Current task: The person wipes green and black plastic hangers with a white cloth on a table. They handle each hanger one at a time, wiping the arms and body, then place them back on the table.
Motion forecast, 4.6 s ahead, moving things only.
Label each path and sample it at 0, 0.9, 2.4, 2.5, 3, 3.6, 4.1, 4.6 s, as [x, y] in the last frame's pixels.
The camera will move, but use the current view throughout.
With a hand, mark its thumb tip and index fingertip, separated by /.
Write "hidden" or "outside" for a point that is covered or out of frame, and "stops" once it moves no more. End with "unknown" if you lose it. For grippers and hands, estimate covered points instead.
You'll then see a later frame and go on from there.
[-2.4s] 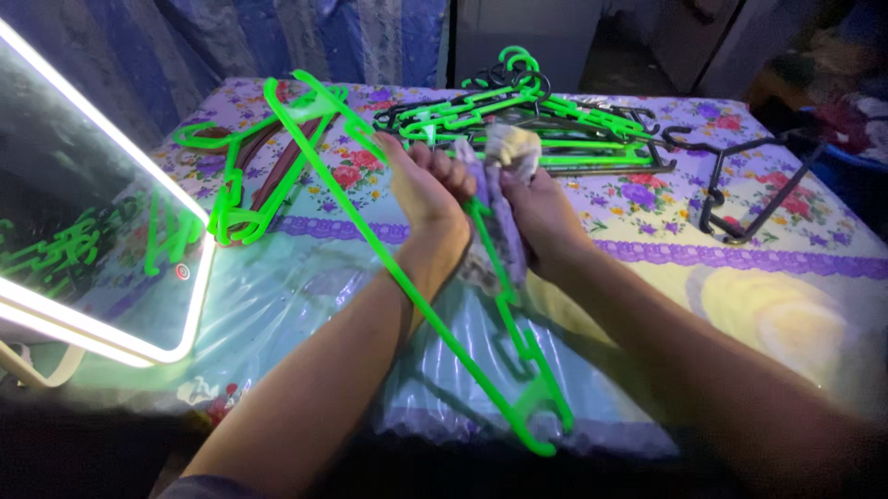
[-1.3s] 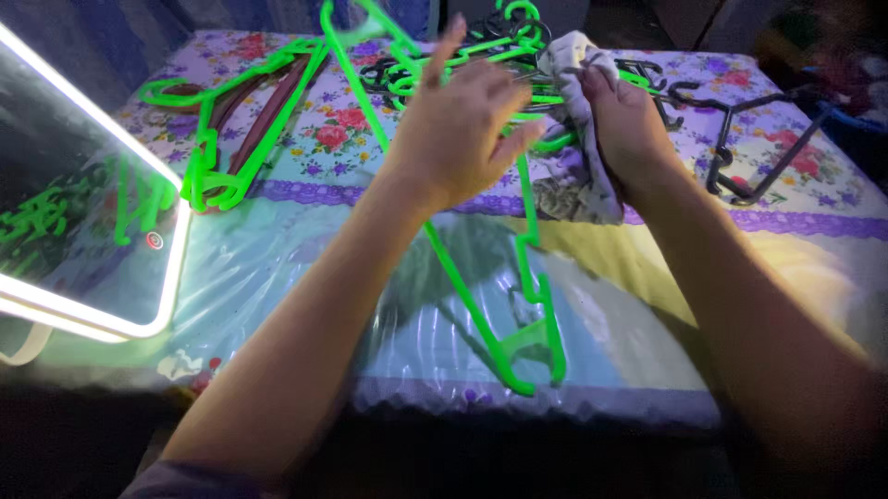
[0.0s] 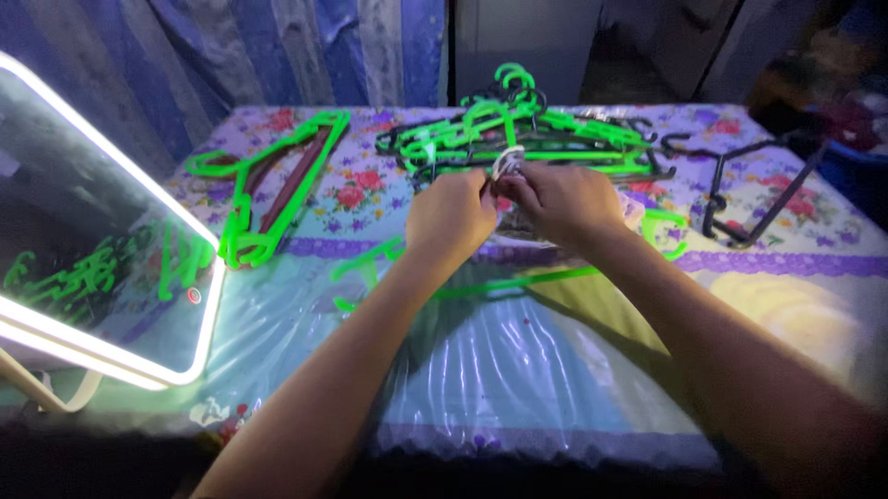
green plastic hanger: [506, 249] [508, 235] [426, 248] [424, 248] [415, 240] [394, 251] [400, 244] [402, 245]
white patterned cloth: [534, 208] [536, 188] [516, 254] [515, 254] [615, 177] [528, 182] [536, 200] [537, 206]
left hand: [493, 184]/[486, 191] [515, 181]/[505, 191] [493, 190]/[478, 199] [494, 189]/[478, 198] [483, 186]/[464, 195] [458, 164]/[444, 182] [473, 167]/[456, 185] [473, 171]/[457, 191]
right hand: [512, 186]/[514, 184] [543, 155]/[548, 174] [515, 230]/[517, 209] [515, 218]/[514, 206] [679, 147]/[654, 145] [541, 176]/[553, 157] [535, 195]/[527, 192] [534, 196]/[530, 200]

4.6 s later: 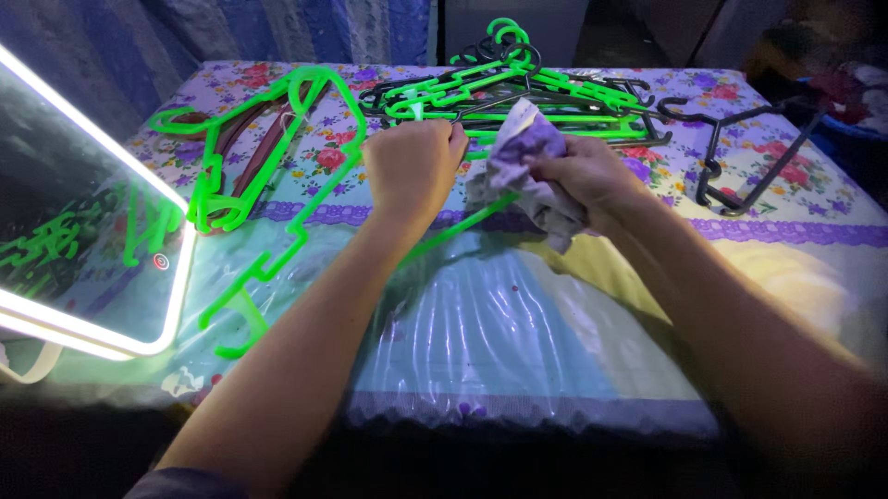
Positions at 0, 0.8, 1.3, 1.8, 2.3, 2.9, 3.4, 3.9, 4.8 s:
green plastic hanger: [386, 211] [383, 215] [424, 199] [438, 194] [485, 212] [471, 217] [477, 229] [446, 191] [432, 170]
white patterned cloth: [530, 169] [532, 155] [601, 115] [536, 135] [573, 108] [525, 231] [536, 143] [473, 267] [448, 295]
left hand: [462, 129]/[445, 151] [464, 124]/[445, 146] [449, 135]/[457, 125] [446, 121]/[447, 120] [475, 136]/[477, 133] [458, 141]/[450, 160] [465, 152]/[462, 156] [415, 120]/[410, 130] [381, 95]/[380, 107]
right hand: [528, 158]/[523, 162] [547, 151]/[538, 144] [615, 94]/[594, 105] [608, 92]/[520, 103] [585, 62]/[556, 87] [532, 162]/[507, 189] [555, 106]/[533, 126] [492, 204]/[464, 241] [474, 228]/[461, 238]

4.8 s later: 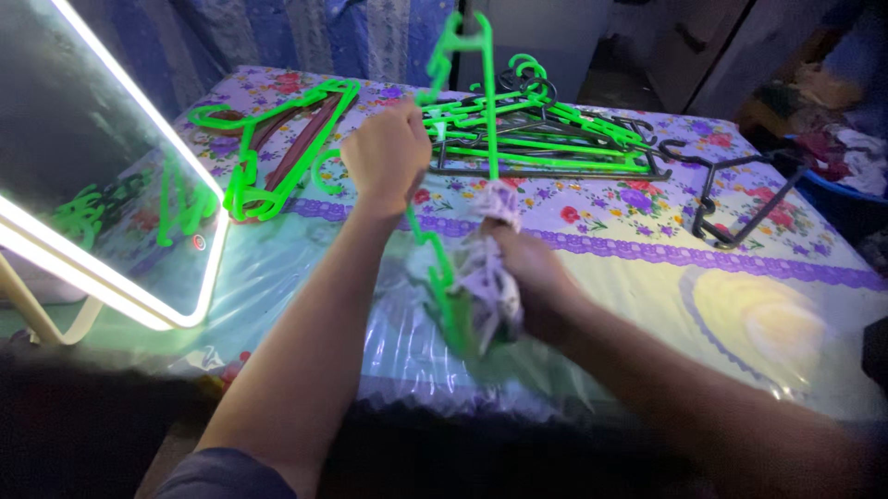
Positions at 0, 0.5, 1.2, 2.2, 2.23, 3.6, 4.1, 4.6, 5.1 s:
green plastic hanger: [451, 180] [442, 126] [485, 134] [552, 129] [549, 129] [505, 208] [467, 146] [482, 130] [325, 91]
white patterned cloth: [486, 270] [643, 192] [626, 211] stops
left hand: [413, 110]/[410, 121] [382, 98]/[366, 99] [403, 100]/[421, 95] [467, 164]/[428, 72] [463, 159]/[432, 67] [459, 157]/[436, 157] [407, 125]/[390, 130] [435, 187]/[400, 93] [339, 141]/[263, 94]
right hand: [486, 234]/[474, 243] [673, 149]/[659, 150] [537, 222]/[571, 150] [579, 211]/[611, 181] [581, 214]/[605, 188] [545, 124]/[548, 138] [596, 138]/[597, 159] [624, 124]/[601, 141] [478, 145]/[468, 153]

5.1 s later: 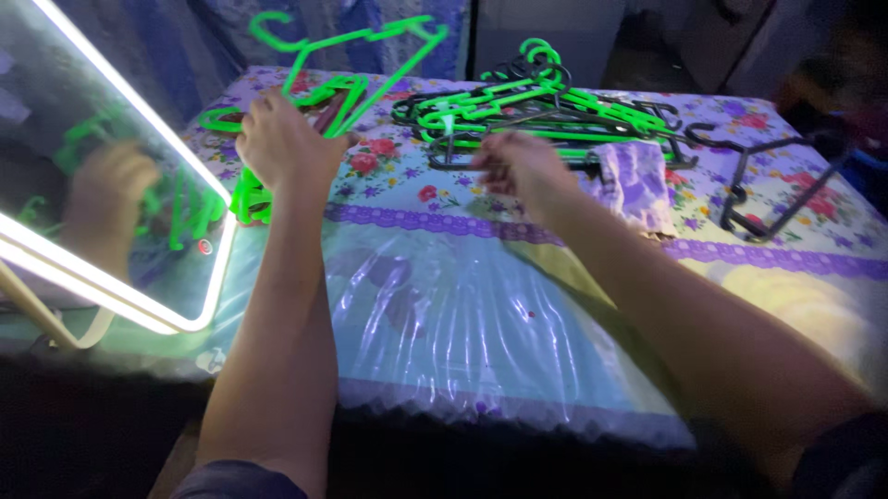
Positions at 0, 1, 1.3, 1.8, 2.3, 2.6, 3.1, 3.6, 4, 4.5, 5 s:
green plastic hanger: [333, 90] [298, 140] stops
white patterned cloth: [635, 187] [635, 187] [639, 195] [605, 271] [589, 235] [664, 124] [564, 176] [590, 193] [553, 218] [517, 212] [562, 207]
black plastic hanger: [555, 139] [555, 139] [555, 139] [569, 142] [567, 129] [554, 163] [521, 235] [517, 236] [509, 243] stops
left hand: [351, 141]/[275, 96] [420, 145]/[399, 97] [499, 184]/[482, 125] [507, 183]/[474, 120] [505, 170]/[463, 134] [483, 166]/[438, 168] [521, 180]/[527, 189] [515, 184]/[512, 197] [515, 186]/[510, 206] stops
right hand: [492, 139]/[482, 147] [522, 168]/[544, 136] [589, 210]/[594, 188] [573, 236]/[557, 201] [573, 231]/[553, 210] [646, 111]/[661, 89] [533, 146]/[535, 139] [572, 146]/[585, 169] [530, 158]/[541, 173] [521, 147]/[521, 160] [562, 148]/[567, 167]

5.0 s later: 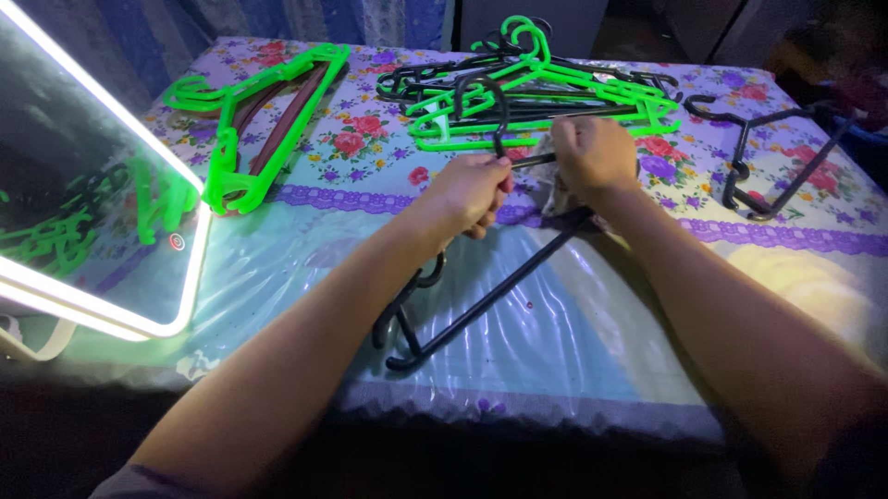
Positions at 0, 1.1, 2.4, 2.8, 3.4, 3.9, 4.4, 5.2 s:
white patterned cloth: [566, 187] [680, 116] [564, 177] [520, 207] [553, 196] [607, 136] [607, 158] [626, 138]
left hand: [506, 160]/[504, 188] [490, 159]/[501, 181] [507, 154]/[502, 190] [500, 166]/[498, 196] [503, 160]/[496, 193] [505, 154]/[497, 189] [524, 149]/[509, 190] [527, 153]/[507, 194]
right hand: [561, 121]/[565, 142] [695, 64]/[698, 72] [571, 120]/[578, 146] [502, 132]/[509, 160] [524, 135]/[536, 152] [640, 73]/[620, 108] [619, 99]/[621, 141] [649, 84]/[634, 110]

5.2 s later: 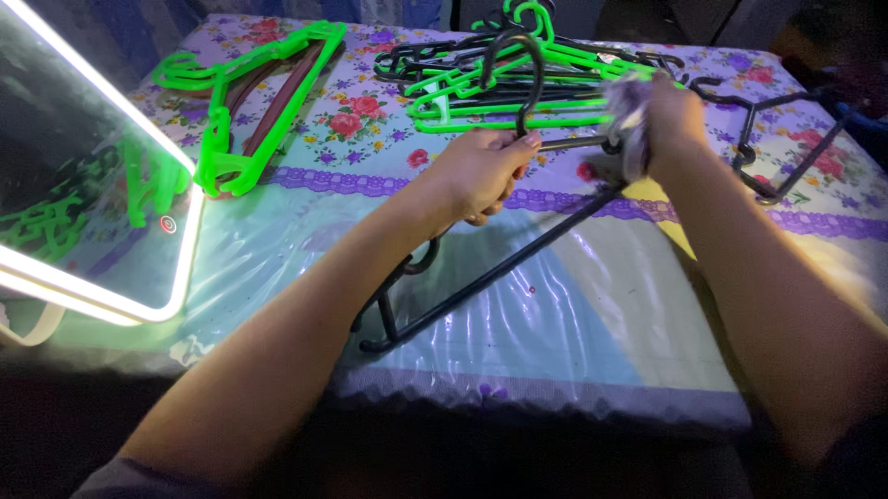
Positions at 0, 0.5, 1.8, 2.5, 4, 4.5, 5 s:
white patterned cloth: [631, 125] [617, 75] [465, 123] [582, 184] [545, 201] [423, 142] [552, 213]
black plastic hanger: [506, 208] [505, 192] [608, 206] [550, 183] [491, 197] [531, 214] [489, 196]
left hand: [532, 137]/[511, 179] [479, 111]/[484, 146] [447, 101]/[454, 129] [384, 85]/[396, 120] [336, 84]/[351, 111] [387, 90]/[397, 115] [326, 74]/[344, 103]
right hand: [656, 68]/[640, 96] [648, 52]/[608, 67] [463, 86]/[482, 115] [564, 119]/[573, 143] [527, 160]/[551, 180] [397, 91]/[439, 149] [534, 178]/[555, 205]

